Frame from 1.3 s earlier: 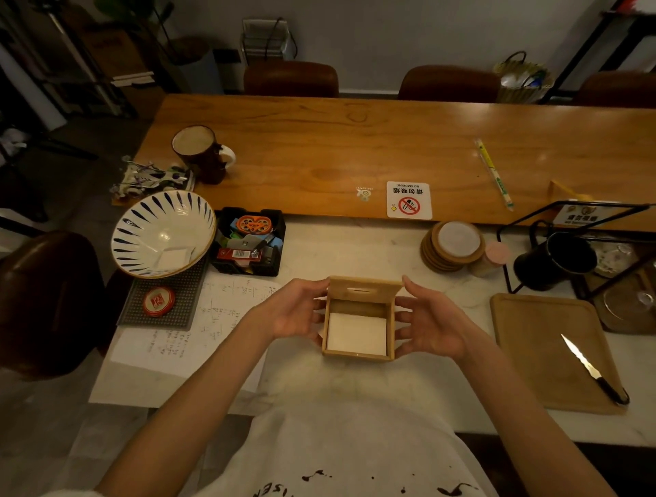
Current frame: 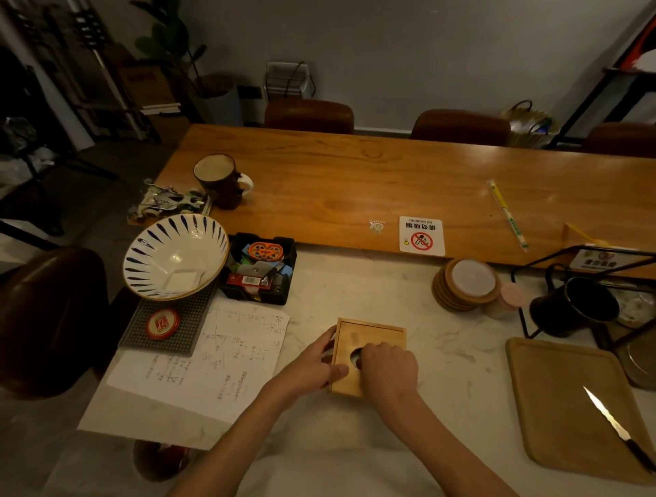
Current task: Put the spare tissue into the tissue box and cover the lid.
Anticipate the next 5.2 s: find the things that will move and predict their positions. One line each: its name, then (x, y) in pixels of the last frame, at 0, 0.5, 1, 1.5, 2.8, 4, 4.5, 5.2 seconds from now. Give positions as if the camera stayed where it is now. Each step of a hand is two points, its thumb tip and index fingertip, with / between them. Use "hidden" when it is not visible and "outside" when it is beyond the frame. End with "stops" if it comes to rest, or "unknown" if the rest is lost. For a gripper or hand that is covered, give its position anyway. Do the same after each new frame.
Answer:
white tissue: hidden hidden (359, 360) (362, 359) (369, 354) stops
left hand: (348, 367)/(338, 324) (349, 367)/(337, 326) (348, 366)/(338, 326) (352, 367)/(354, 318) (358, 353)/(358, 349) (365, 353)/(361, 347) (363, 355)/(358, 347) (357, 351)/(356, 346)
right hand: (370, 354)/(366, 357) (371, 352)/(367, 360) (368, 347)/(372, 348) (360, 364)/(372, 363) (378, 358)/(380, 354) (385, 357)/(388, 356) stops

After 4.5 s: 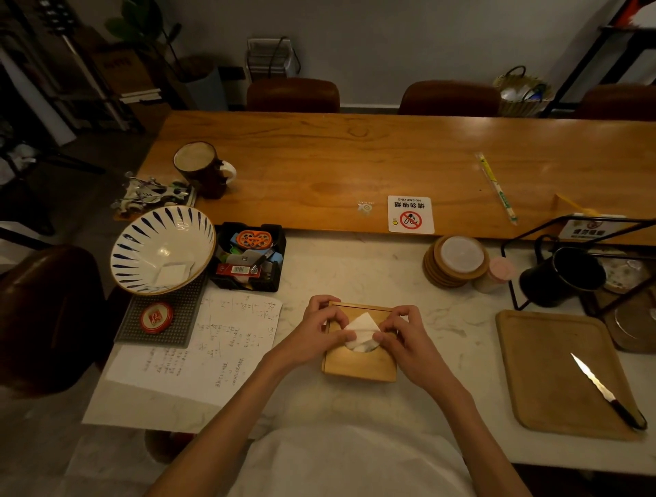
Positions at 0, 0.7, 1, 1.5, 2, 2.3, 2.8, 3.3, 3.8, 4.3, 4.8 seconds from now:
wooden tissue box with lid: (361, 343) (361, 345) (360, 344) (360, 344) (361, 343) (358, 300) (351, 279) (352, 254) stops
white tissue: (363, 332) (361, 332) (360, 331) (360, 331) (361, 333) (355, 291) (350, 268) (352, 242) stops
left hand: (354, 336)/(349, 328) (348, 332)/(347, 328) (347, 333)/(345, 329) (346, 333)/(345, 328) (334, 326)/(336, 314) (329, 283)/(326, 273) (328, 267)/(324, 258) (331, 240)/(328, 232) (342, 272)/(325, 243) (342, 287)/(337, 266) (346, 291)/(337, 255)
right hand: (377, 334)/(379, 336) (378, 335)/(378, 335) (377, 334)/(378, 335) (377, 333)/(379, 332) (408, 330)/(378, 326) (378, 304)/(378, 280) (372, 278)/(370, 259) (371, 252)/(368, 237) (353, 287)/(371, 252) (355, 288)/(367, 259) (367, 275)/(367, 256)

